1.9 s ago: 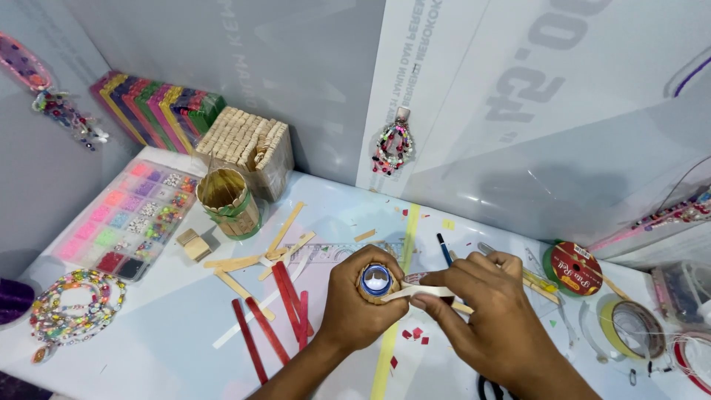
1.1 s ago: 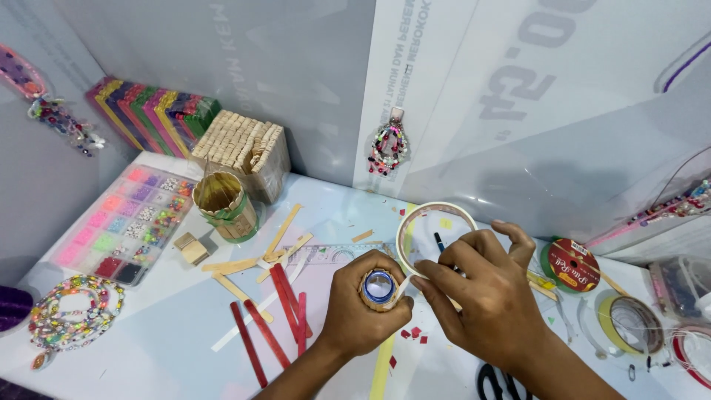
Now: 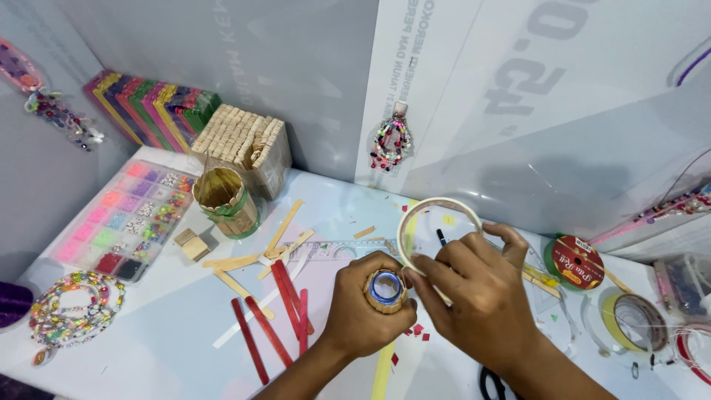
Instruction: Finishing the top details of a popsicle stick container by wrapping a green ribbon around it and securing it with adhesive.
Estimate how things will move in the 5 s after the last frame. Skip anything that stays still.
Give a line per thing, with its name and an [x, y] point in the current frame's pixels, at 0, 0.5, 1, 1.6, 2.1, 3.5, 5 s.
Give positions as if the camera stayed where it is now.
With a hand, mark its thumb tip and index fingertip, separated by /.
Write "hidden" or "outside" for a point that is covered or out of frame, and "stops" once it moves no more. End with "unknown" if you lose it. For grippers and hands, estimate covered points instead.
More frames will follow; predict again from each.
popsicle stick covered bottle with green ribbon and blue neck: [386, 291] [381, 291] [385, 289] [385, 285] [383, 284] [378, 277] [382, 287]
white double-sided tape roll: [440, 237] [449, 251] [444, 274] [437, 285] [435, 282] [430, 284] hidden
right hand: [411, 265]/[414, 264] [444, 274]/[427, 262] [422, 288]/[427, 288] [409, 289]/[410, 286] [404, 285]/[407, 284] [394, 284]/[405, 280] [408, 274]/[409, 280]

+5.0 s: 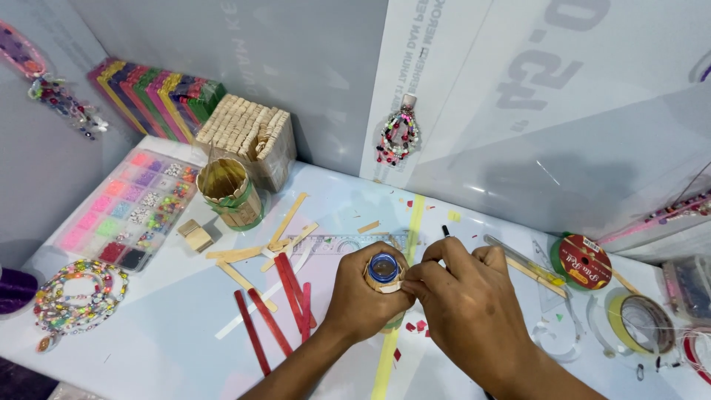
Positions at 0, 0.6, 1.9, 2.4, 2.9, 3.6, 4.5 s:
popsicle stick covered bottle with green ribbon and blue neck: [386, 282] [386, 284] [389, 293] [393, 296] [393, 302] [398, 316] [409, 320]
white double-sided tape roll: hidden [443, 292] hidden hidden [459, 256] [468, 255] [469, 262]
left hand: [416, 292]/[403, 276] [415, 294]/[401, 280] [419, 320]/[413, 294] [416, 324]/[423, 260] [421, 325]/[403, 284] [430, 342]/[406, 292] [438, 352]/[451, 265]
right hand: [413, 270]/[414, 276] [411, 270]/[412, 273] [439, 271]/[427, 292] [429, 274]/[426, 290] [419, 281]/[431, 291] [454, 278]/[432, 292] [446, 283]/[430, 293]

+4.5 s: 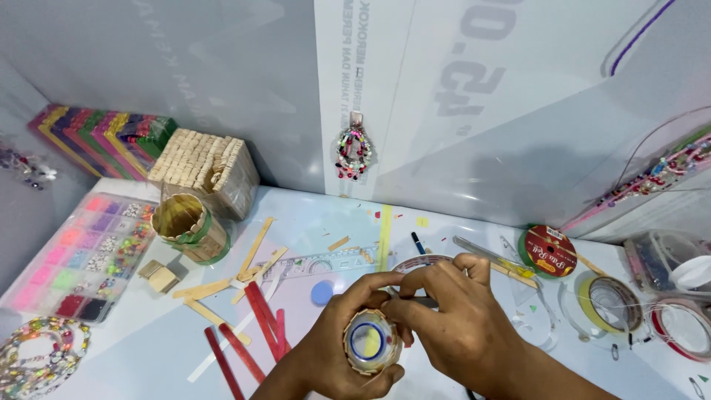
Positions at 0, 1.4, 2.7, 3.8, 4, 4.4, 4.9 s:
popsicle stick covered bottle with green ribbon and blue neck: [371, 341] [349, 311] [341, 304] [323, 293] [307, 286] [309, 286] [313, 283]
white double-sided tape roll: [425, 273] [446, 312] [415, 305] [453, 335] [449, 359] [499, 274] [476, 268]
left hand: [402, 370]/[408, 279] [388, 335]/[377, 306] [369, 317]/[367, 302] [352, 296]/[344, 285] [340, 282]/[327, 272] [339, 282]/[328, 271] [344, 283]/[334, 272]
right hand: [406, 298]/[391, 310] [423, 301]/[408, 286] [407, 301]/[400, 297] [442, 329]/[442, 332] [449, 331]/[446, 335] [479, 264]/[483, 222] [434, 280]/[433, 276]

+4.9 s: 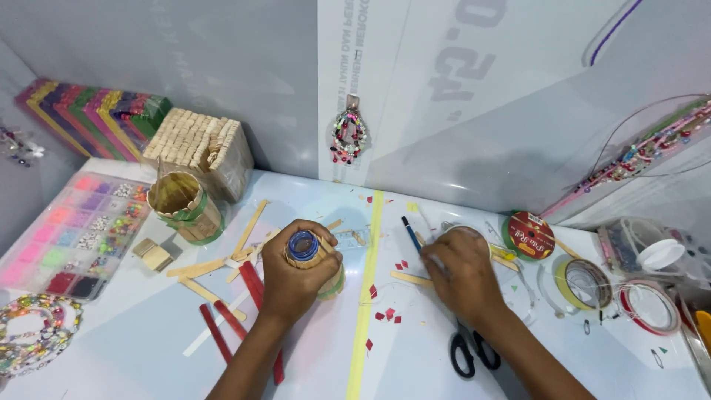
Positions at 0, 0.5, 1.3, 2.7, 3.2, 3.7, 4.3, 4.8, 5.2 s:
popsicle stick covered bottle with green ribbon and blue neck: [310, 256] [321, 256] [350, 275] [388, 279] [402, 258] [399, 256] [378, 256] [376, 266] [374, 274]
left hand: [339, 256]/[330, 245] [355, 258]/[338, 234] [375, 324]/[373, 229] [372, 288]/[384, 290] [405, 305]/[400, 274] [394, 292]/[397, 288] [370, 271]/[374, 252] [373, 270]/[373, 239] [368, 267]/[362, 230]
right hand: [423, 258]/[423, 254] [363, 302]/[367, 304] [401, 245]/[401, 250] [399, 243]/[387, 254] [401, 242]/[390, 220] [395, 258]/[387, 230] [391, 241]/[376, 249] [383, 275]/[376, 267] [384, 270]/[380, 265]

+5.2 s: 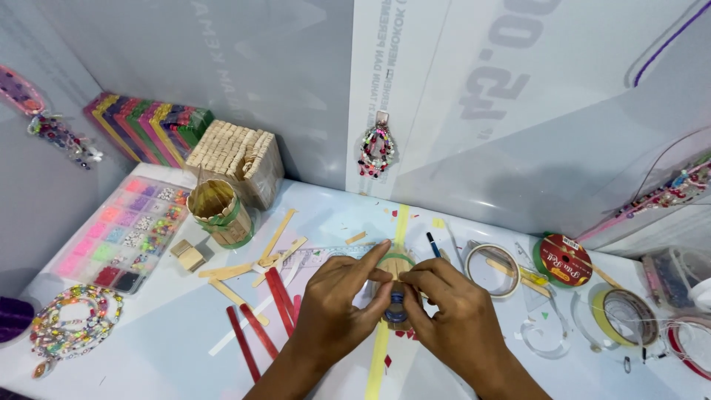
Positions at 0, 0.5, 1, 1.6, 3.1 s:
popsicle stick covered bottle with green ribbon and blue neck: [396, 287] [398, 290] [398, 299] [391, 311] [365, 295]
left hand: [389, 279]/[385, 243] [362, 306]/[398, 241] [417, 313]/[414, 270] [430, 334]/[416, 289] [403, 298]/[394, 287]
right hand: [405, 284]/[402, 279] [411, 280]/[405, 272] [409, 284]/[399, 270] [384, 358]/[393, 238] [640, 283]/[639, 259]

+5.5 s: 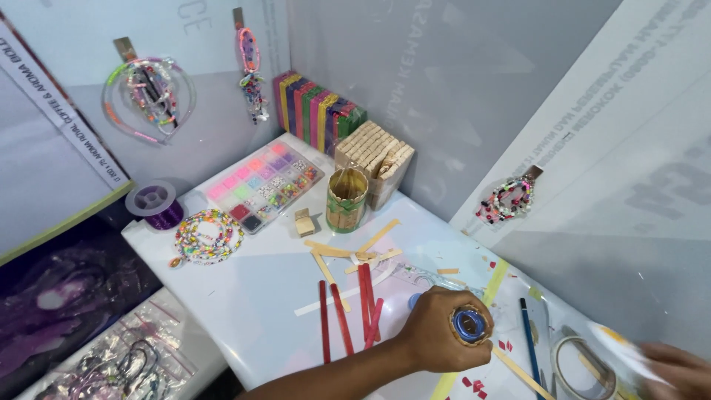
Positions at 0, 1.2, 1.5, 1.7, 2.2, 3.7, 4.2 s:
popsicle stick covered bottle with green ribbon and blue neck: [469, 324] [407, 305] [407, 305] [406, 307] [406, 309] [395, 338] [395, 339]
white Crystal Tec thread spool: [622, 351] [420, 311] [416, 311] [414, 315] [420, 313] [414, 285] [418, 286]
left hand: [491, 347]/[490, 331] [441, 328]/[409, 239] [428, 331]/[414, 244] [425, 330]/[413, 244] [440, 327]/[413, 241] [431, 310]/[395, 258] [432, 310]/[397, 258]
right hand: [614, 369]/[608, 350] [434, 327]/[444, 313] [429, 333]/[440, 312] [425, 330]/[422, 282] [419, 329]/[414, 278] [408, 290]/[398, 281] [408, 292]/[395, 282]

